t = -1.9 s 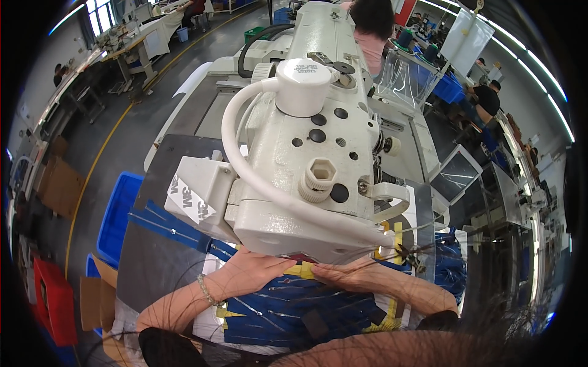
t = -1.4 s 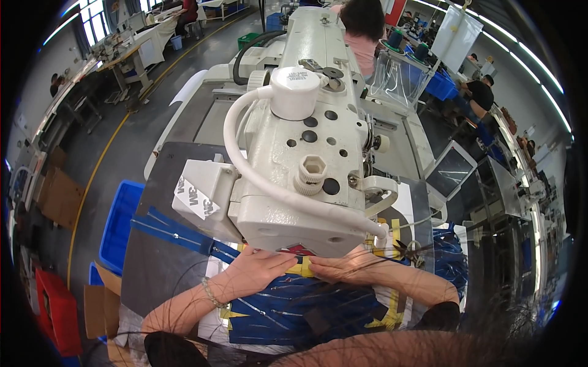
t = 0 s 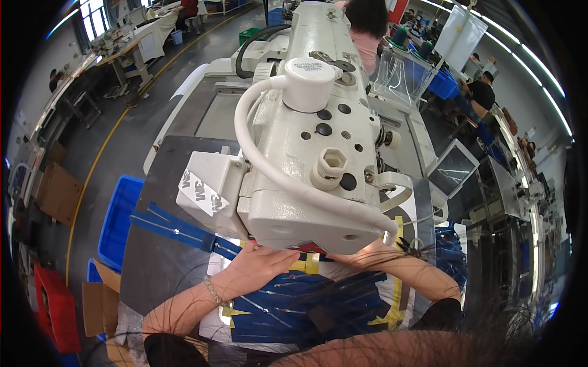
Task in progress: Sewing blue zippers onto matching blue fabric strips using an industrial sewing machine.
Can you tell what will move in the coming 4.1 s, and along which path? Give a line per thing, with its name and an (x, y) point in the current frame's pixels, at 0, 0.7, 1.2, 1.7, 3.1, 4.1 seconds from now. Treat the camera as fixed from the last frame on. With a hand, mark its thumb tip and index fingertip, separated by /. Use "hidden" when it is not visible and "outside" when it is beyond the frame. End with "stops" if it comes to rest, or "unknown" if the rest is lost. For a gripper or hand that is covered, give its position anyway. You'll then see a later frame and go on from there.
left hand: (284, 275)/(295, 257) (278, 268)/(297, 255) (280, 274)/(285, 250) (282, 273)/(291, 251) (277, 265)/(287, 250) (267, 251)/(262, 235)
right hand: (339, 253)/(329, 248) (320, 274)/(307, 260) (318, 273)/(307, 259) (317, 273)/(308, 259) (322, 268)/(315, 259) (308, 260)/(304, 247)

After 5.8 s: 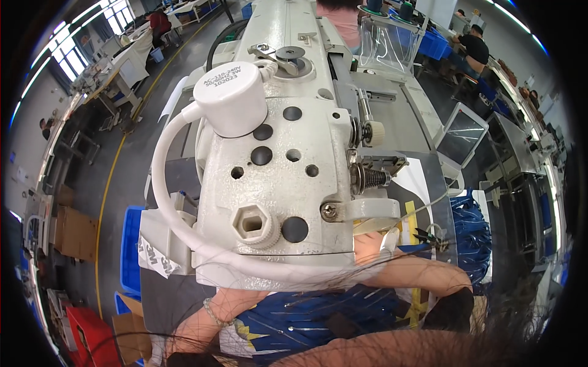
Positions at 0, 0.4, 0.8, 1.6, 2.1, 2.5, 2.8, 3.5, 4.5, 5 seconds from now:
blue zipper: (410, 248) hidden hidden hidden (366, 292) (314, 305) (301, 307) (299, 309) (300, 300) (301, 301)
small bunch of blue zippers: (190, 273) (190, 273) (190, 273) (194, 272) (202, 291) (189, 295) (186, 295) (177, 297) (187, 290) (210, 310)
left hand: (274, 286)/(265, 263) (272, 280)/(264, 267) (280, 278)/(275, 261) (306, 282)/(304, 259) (312, 314)/(299, 310) (297, 291)/(277, 295) (291, 288)/(281, 296) (280, 279)/(283, 292) (276, 278)/(275, 288) (280, 294)/(287, 285)
right hand: (345, 268)/(337, 251) (328, 264)/(323, 256) (328, 263)/(328, 261) (341, 260)/(330, 260) (352, 345)/(338, 351) (326, 347)/(294, 329) (325, 340)/(292, 321) (328, 347)/(294, 330) (326, 328)/(301, 313) (325, 329)/(298, 315)

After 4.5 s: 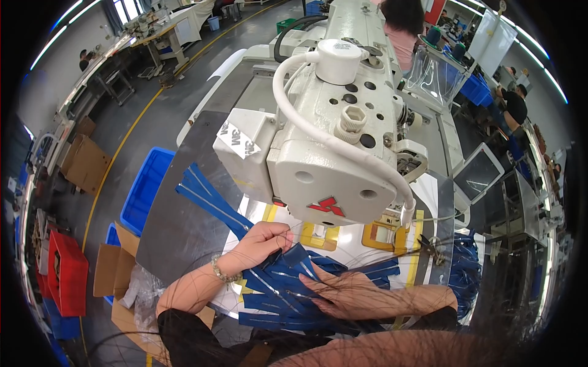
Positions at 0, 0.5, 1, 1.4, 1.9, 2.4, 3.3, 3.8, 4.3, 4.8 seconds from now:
blue zipper: (304, 266) (306, 266) (258, 285) (184, 194) (195, 199) hidden hidden hidden hidden hidden
small bunch of blue zippers: (219, 207) (235, 233) (235, 233) (235, 233) (231, 232) (201, 189) (205, 187) stops
small dark fabric patch: (329, 300) (329, 300) (329, 300) (329, 300) (329, 300) (329, 300) (321, 296) (300, 289) (330, 339) (327, 334)
left hand: (289, 239)/(285, 249) (287, 255)/(297, 248) (235, 256)/(218, 224) (146, 172)/(148, 170) (237, 237)/(250, 222) (218, 204)/(222, 187) (296, 303)/(304, 289) (314, 292)/(313, 281) (315, 339)/(329, 325) (312, 341)/(323, 336)
right hand: (319, 302)/(302, 279) (319, 302)/(300, 278) (327, 310)/(304, 309) (327, 302)/(310, 297) (337, 328)/(322, 317) (338, 329)/(324, 320) (348, 325)/(334, 319) (319, 353)/(317, 347) (330, 332)/(332, 334) (327, 326)/(330, 330)

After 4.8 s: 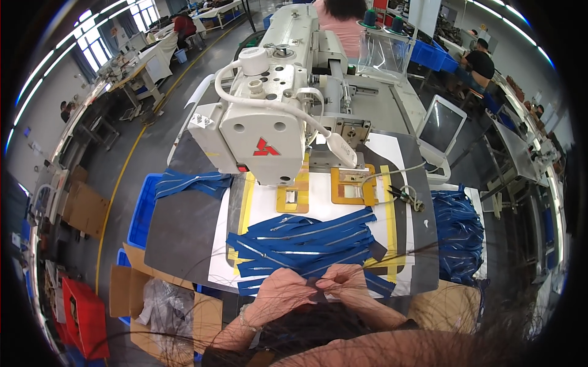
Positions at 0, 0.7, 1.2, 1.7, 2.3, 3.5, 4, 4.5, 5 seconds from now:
small dark fabric patch: (314, 285) (308, 273) (307, 272) (309, 273) (307, 274) (306, 270) (306, 265) (300, 248) (291, 215)
left hand: (308, 303)/(315, 294) (310, 273)/(300, 272) (308, 271)/(298, 272) (309, 274)/(296, 278) (310, 275)/(291, 282) (303, 269)/(290, 275) (303, 267)/(290, 270) (296, 248)/(292, 250) (285, 215)/(275, 219)
right hand: (317, 282)/(321, 287) (312, 281)/(310, 272) (310, 279)/(310, 275) (312, 278)/(312, 278) (309, 281)/(309, 281) (302, 277)/(312, 283) (305, 272)/(311, 277) (299, 257)/(306, 257) (295, 213)/(300, 218)

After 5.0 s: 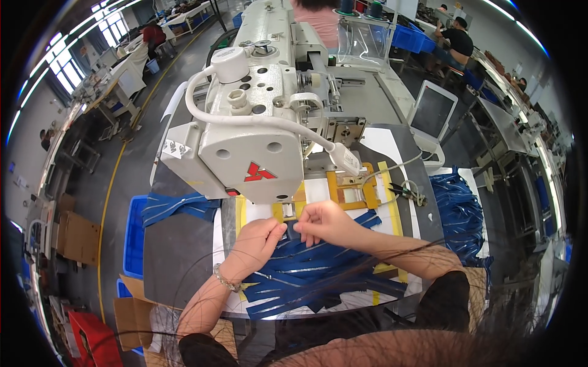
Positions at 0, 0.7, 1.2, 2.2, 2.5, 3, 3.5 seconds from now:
small dark fabric patch: (292, 229) (290, 211) (290, 211) (289, 215) (289, 213) stops
left hand: (285, 231)/(275, 237) (294, 248)/(289, 226) (288, 242)/(285, 224) (260, 236)/(258, 229) (268, 256)/(269, 250) (283, 310)/(282, 295) (292, 324)/(295, 314)
right hand: (295, 228)/(302, 232) (291, 206)/(295, 212) (304, 213)/(305, 205) (314, 228)/(298, 218) (317, 231)/(301, 216) (338, 290)/(335, 275) (339, 311)/(324, 297)

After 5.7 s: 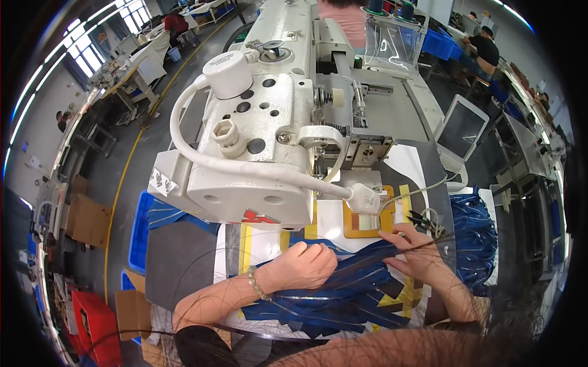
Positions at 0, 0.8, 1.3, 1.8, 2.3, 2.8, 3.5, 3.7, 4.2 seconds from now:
blue zipper: (358, 256) (355, 234) (366, 230) (356, 230) (372, 226) (398, 226) (405, 223) (409, 218) hidden
left hand: (327, 263)/(328, 254) (319, 266)/(329, 243) (325, 272)/(323, 242) (322, 311)/(331, 294) (318, 308)/(319, 273) (317, 313)/(321, 272) stops
right hand: (390, 255)/(390, 241) (402, 241)/(391, 227) (396, 246)/(398, 230) (310, 183)/(316, 169) (356, 257)/(342, 246) (359, 255)/(346, 245) (351, 247)/(336, 239) stops

